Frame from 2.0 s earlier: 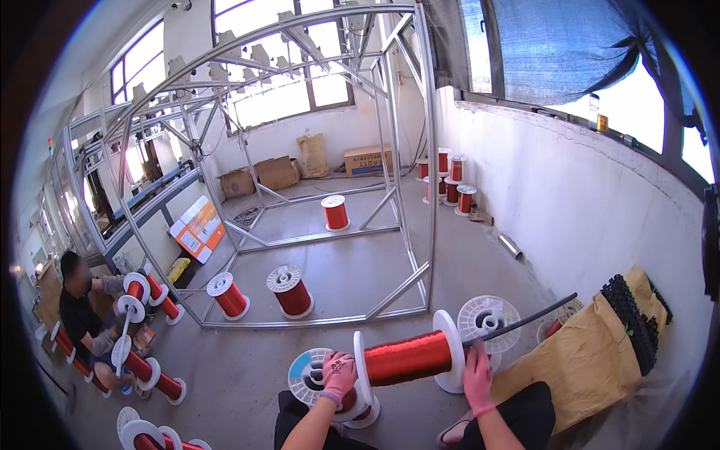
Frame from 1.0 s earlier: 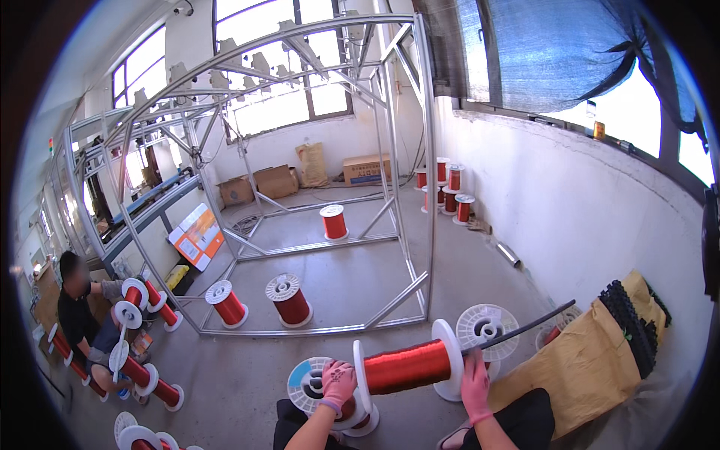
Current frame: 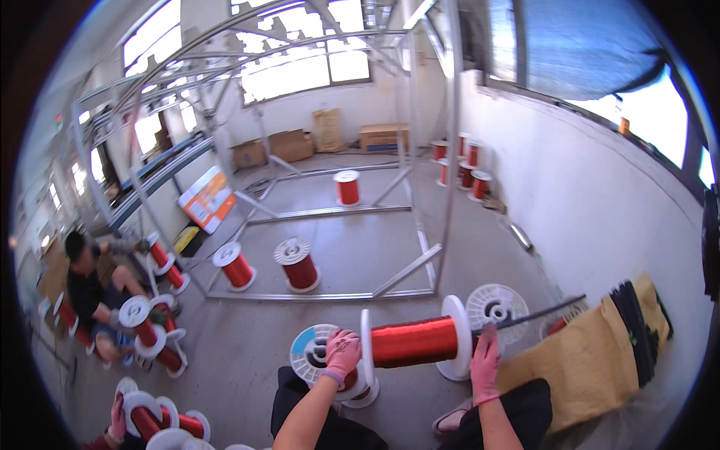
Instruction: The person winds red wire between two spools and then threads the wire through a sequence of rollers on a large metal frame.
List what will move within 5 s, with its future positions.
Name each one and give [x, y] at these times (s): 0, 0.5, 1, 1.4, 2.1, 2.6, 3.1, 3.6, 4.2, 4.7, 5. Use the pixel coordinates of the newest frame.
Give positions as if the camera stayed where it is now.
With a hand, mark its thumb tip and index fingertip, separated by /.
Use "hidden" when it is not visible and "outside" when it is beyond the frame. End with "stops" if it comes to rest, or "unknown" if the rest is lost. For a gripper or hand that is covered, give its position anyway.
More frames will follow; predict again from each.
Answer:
white spool of red wire: [414, 343] [424, 339] [422, 339] [431, 336] [422, 339] stops
left hand: [361, 342]/[359, 343] [371, 333]/[366, 340] stops
right hand: [482, 340]/[488, 327] [496, 333]/[500, 317] [490, 331]/[495, 314] [482, 368]/[488, 355] [480, 323]/[485, 307] [488, 325]/[494, 309] [488, 339]/[497, 325] [471, 344]/[482, 330] [498, 333]/[500, 317] [475, 347]/[486, 330] [469, 342]/[481, 330]

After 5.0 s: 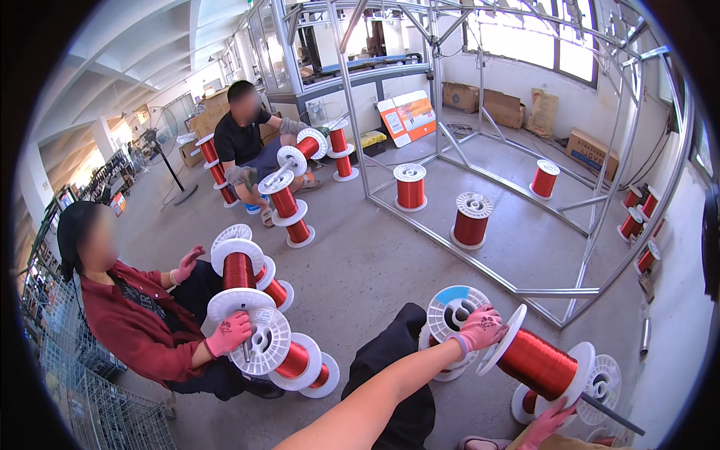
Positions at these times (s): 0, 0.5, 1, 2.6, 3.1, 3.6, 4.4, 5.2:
right hand: [563, 396]/[576, 394] [567, 393]/[580, 390] [558, 399]/[571, 393] [523, 423]/[537, 419] [526, 426]/[537, 421] [524, 427]/[533, 421] [557, 399]/[571, 394] [564, 402]/[573, 394]

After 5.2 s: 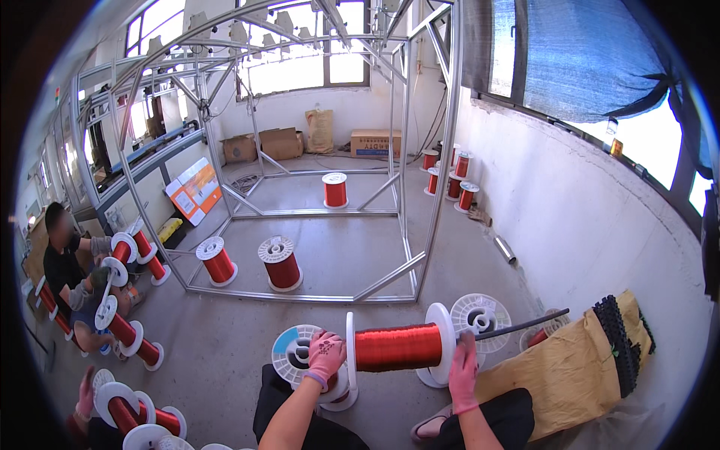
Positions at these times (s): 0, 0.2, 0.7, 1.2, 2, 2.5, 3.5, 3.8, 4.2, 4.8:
right hand: [456, 352]/[460, 341] [443, 366]/[454, 354] [440, 375]/[448, 364] [437, 384]/[444, 374] [450, 344]/[460, 328] [460, 346]/[464, 333] [454, 338]/[454, 335] [450, 343]/[448, 334] [447, 334]/[442, 333] [460, 361]/[463, 350]

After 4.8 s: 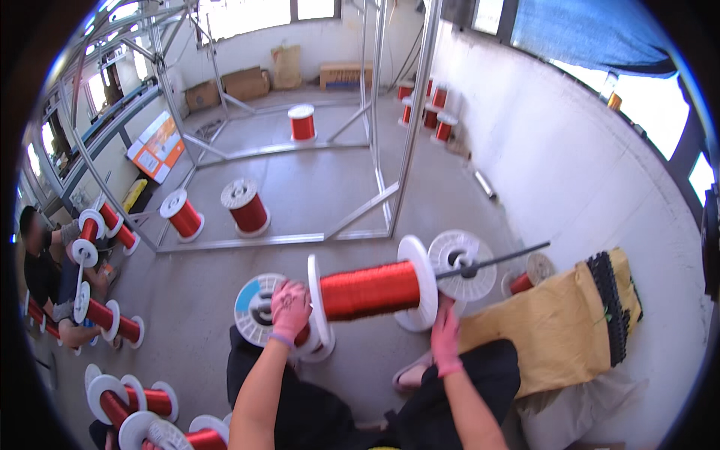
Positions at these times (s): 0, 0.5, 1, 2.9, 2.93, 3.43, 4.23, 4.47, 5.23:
white spool of red wire: [369, 290] [370, 290] [372, 289] [374, 289] [373, 289] [385, 283] [387, 283] [384, 285] [374, 290]
left hand: [307, 294]/[305, 296] [308, 291]/[303, 294] [314, 291]/[308, 296] [315, 284]/[310, 290] [315, 284]/[310, 290] [323, 280]/[319, 290] [325, 280]/[321, 289] [319, 281]/[317, 291] [314, 284]/[308, 289]
right hand: [440, 310]/[443, 297] [436, 314]/[447, 299] [446, 301]/[450, 285] [443, 317]/[446, 302] [445, 305]/[449, 290] [451, 298]/[456, 283] [434, 292]/[447, 276] [437, 281]/[451, 264] [442, 319]/[448, 305]

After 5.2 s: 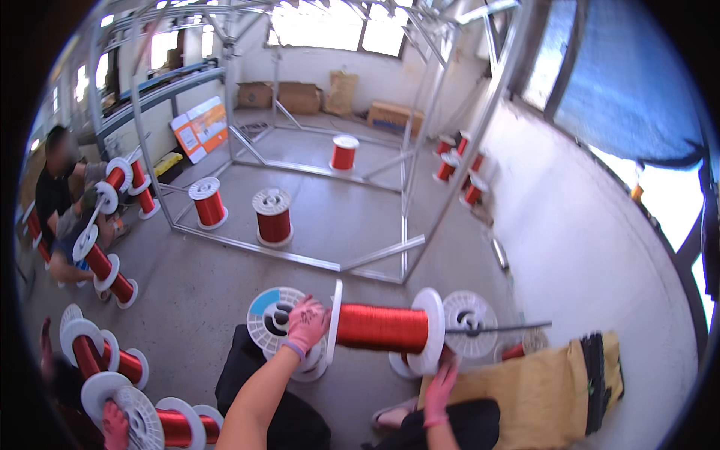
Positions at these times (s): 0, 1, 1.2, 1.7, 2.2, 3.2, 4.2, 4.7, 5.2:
white spool of red wire: [382, 328] [391, 326] [393, 325] [394, 324] [396, 322] [380, 328] stops
right hand: [439, 368]/[447, 357] [445, 352]/[460, 339] [447, 328]/[462, 315] [441, 324]/[453, 308] [441, 321]/[455, 307] [427, 349]/[444, 335] [426, 350]/[436, 337] [444, 335]/[450, 323] [437, 332]/[448, 321]

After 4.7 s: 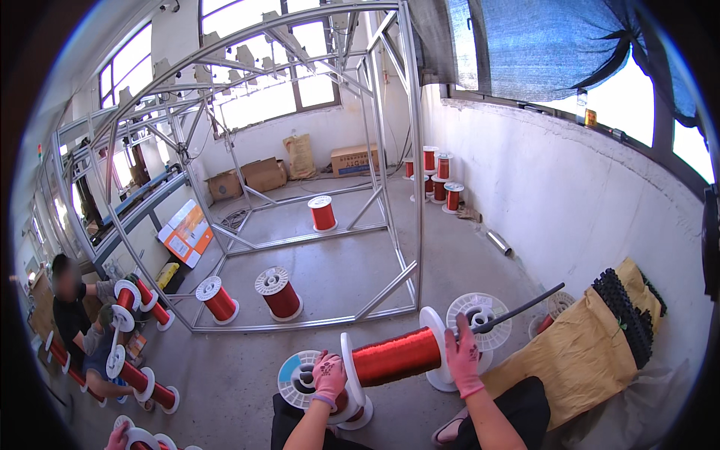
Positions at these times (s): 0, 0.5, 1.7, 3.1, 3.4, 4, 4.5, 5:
right hand: [456, 341]/[460, 328] [450, 340]/[458, 327] [446, 386]/[452, 376] [444, 347]/[451, 335] [463, 372]/[468, 361] [459, 354]/[464, 342] stops

